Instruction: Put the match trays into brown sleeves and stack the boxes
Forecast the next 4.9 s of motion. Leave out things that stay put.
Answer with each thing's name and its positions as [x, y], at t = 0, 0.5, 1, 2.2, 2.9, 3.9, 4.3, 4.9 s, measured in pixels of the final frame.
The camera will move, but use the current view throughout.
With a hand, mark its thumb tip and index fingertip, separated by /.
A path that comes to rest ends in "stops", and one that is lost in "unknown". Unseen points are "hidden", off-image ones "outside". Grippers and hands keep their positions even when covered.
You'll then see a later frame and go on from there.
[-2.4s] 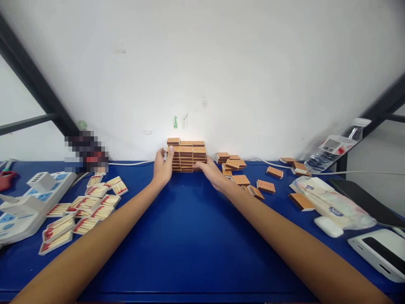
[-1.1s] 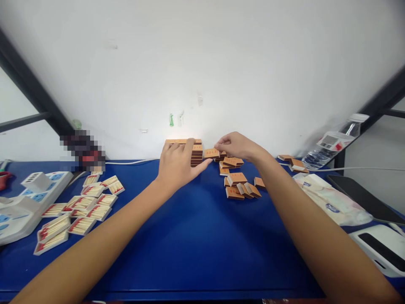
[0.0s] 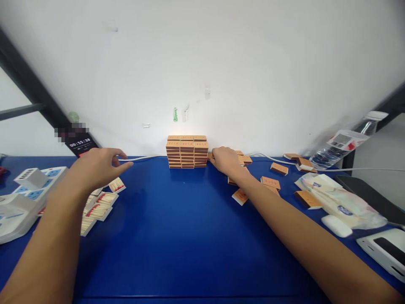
brown matchbox sleeve: [240, 197] [240, 197] [241, 194] [200, 204] [201, 202] [189, 189] [191, 185] [190, 175]
white tray of matches: [117, 186] [117, 187] [122, 188] [180, 185] [199, 189] [207, 186] [206, 186] [199, 171]
left hand: [131, 165]/[124, 162] [123, 188]/[112, 186] [129, 186]/[120, 185] [178, 192]/[181, 175] [205, 207]/[190, 198] [189, 197]/[186, 189] [190, 193]/[190, 184] [192, 185]/[186, 172]
right hand: [210, 157]/[214, 157] [228, 156]/[232, 160] [249, 202]/[239, 194] [208, 191]/[205, 187] [212, 193]/[195, 181] [212, 192]/[207, 183] [211, 192]/[206, 184] [218, 173]/[229, 152]

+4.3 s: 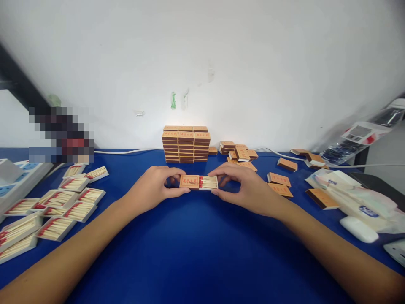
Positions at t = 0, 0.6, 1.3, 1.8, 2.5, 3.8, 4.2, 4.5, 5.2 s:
brown matchbox sleeve: [189, 182] [188, 169] [197, 177] [222, 145] [215, 146] stops
white tray of matches: [208, 182] [200, 165] hidden hidden hidden hidden hidden hidden hidden
brown matchbox sleeve: hidden hidden hidden [237, 176] [237, 176] [237, 176] [237, 176] [190, 202] [191, 197]
white tray of matches: [97, 174] [97, 174] [97, 174] [97, 174] [97, 174] [139, 164] [193, 191] [203, 181] [204, 178]
left hand: [188, 190]/[189, 181] [190, 181]/[184, 167] [196, 188]/[194, 172] [193, 192]/[193, 182] [192, 193]/[192, 189] [150, 172]/[148, 168] [193, 197]/[194, 180] [190, 211]/[182, 196] [192, 184]/[199, 174]
right hand: [213, 190]/[208, 180] [223, 166]/[233, 144] [204, 190]/[204, 163] [223, 151]/[224, 145] [218, 145]/[221, 143] [205, 182]/[207, 180] [199, 199]/[192, 184] [208, 189]/[204, 176] [206, 188]/[203, 175]

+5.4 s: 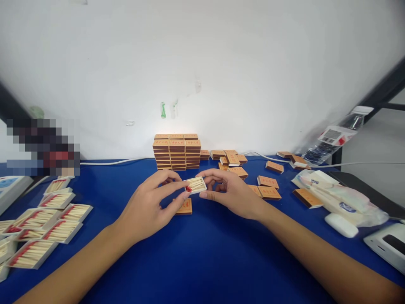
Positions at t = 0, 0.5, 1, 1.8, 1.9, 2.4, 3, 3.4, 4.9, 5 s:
brown matchbox sleeve: [184, 207] [182, 205] [180, 192] [182, 190] [182, 189] [182, 187] [183, 185] [183, 183] stops
left hand: [185, 194]/[191, 185] [180, 212]/[179, 203] [181, 200]/[183, 193] [181, 199]/[184, 188] [181, 200]/[184, 188] [181, 195]/[183, 185] [183, 192]/[182, 182] [182, 191]/[182, 179] stops
right hand: [199, 195]/[196, 181] [204, 190]/[202, 178] [205, 195]/[199, 184] [203, 193]/[200, 182] [202, 193]/[199, 182] [201, 190]/[198, 173] [200, 187]/[195, 177] [201, 186]/[198, 180] [202, 187]/[196, 182] [202, 185]/[198, 169]

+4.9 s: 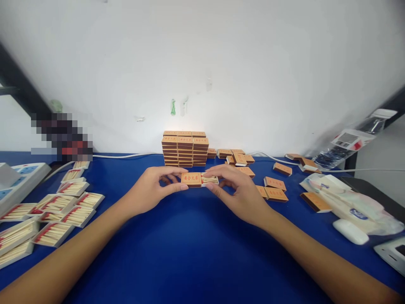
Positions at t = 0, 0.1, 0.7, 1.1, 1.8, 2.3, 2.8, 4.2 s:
brown matchbox sleeve: [191, 179] [192, 177] [193, 173] [193, 173] [198, 180] [217, 163] [213, 159] [213, 160]
white tray of matches: [209, 178] [210, 175] [205, 170] hidden hidden hidden hidden hidden
left hand: [190, 185]/[190, 173] [190, 184]/[190, 172] [191, 180]/[187, 167] [192, 180]/[187, 166] [196, 189]/[193, 172] [191, 192]/[191, 183] [188, 192]/[188, 189] [98, 202]/[92, 193]
right hand: [209, 183]/[203, 177] [208, 180]/[205, 165] [217, 174]/[210, 159] [221, 176]/[214, 160] [201, 192]/[199, 170] [221, 164]/[222, 159] [216, 162]/[218, 161] [207, 208]/[202, 192]

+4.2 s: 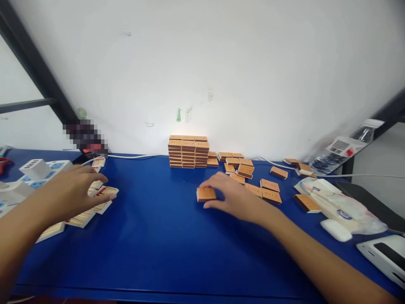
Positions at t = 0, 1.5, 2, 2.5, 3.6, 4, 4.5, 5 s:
brown matchbox sleeve: [206, 194] [198, 203] [198, 203] [200, 200] [199, 203] [198, 200] [196, 187] [199, 183]
white tray of matches: [108, 193] [139, 183] stops
white tray of matches: hidden [97, 180] [114, 175] [132, 169] [195, 180] [214, 190] [217, 185] [215, 179]
white tray of matches: hidden hidden hidden [127, 175] [181, 190] [184, 194] stops
left hand: [116, 193]/[109, 186] [93, 198]/[101, 186] unknown
right hand: [206, 203]/[202, 189] [196, 215]/[192, 201] [197, 215]/[192, 201] [198, 213]/[195, 197] [195, 184]/[197, 179] [218, 198]/[213, 189] [221, 189]/[214, 181] [217, 182]/[213, 175]

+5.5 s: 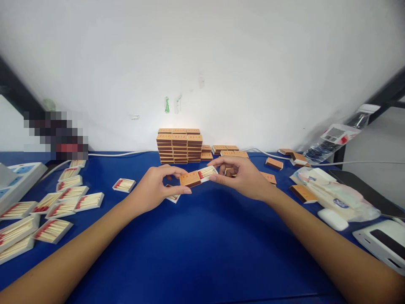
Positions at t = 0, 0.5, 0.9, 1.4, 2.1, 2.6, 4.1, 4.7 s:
brown matchbox sleeve: [190, 179] [189, 177] [185, 170] [187, 170] [188, 171] [186, 174] [207, 154] [207, 154]
white tray of matches: [208, 173] [205, 172] [199, 164] [199, 166] hidden hidden hidden hidden
white tray of matches: [173, 198] [173, 198] [173, 198] [173, 198] [173, 198] [173, 198] [170, 196] [187, 198]
left hand: [193, 191]/[190, 178] [192, 185]/[188, 173] [189, 176]/[181, 164] [190, 179]/[183, 164] [190, 179]/[182, 163] [192, 184]/[183, 168] [167, 202]/[169, 192] [186, 205]/[182, 196]
right hand: [209, 177]/[208, 170] [203, 177]/[204, 167] [210, 169]/[205, 154] [214, 169]/[208, 155] [208, 178]/[196, 162] [195, 192]/[193, 167] [222, 164]/[224, 163] [231, 178]/[234, 169]

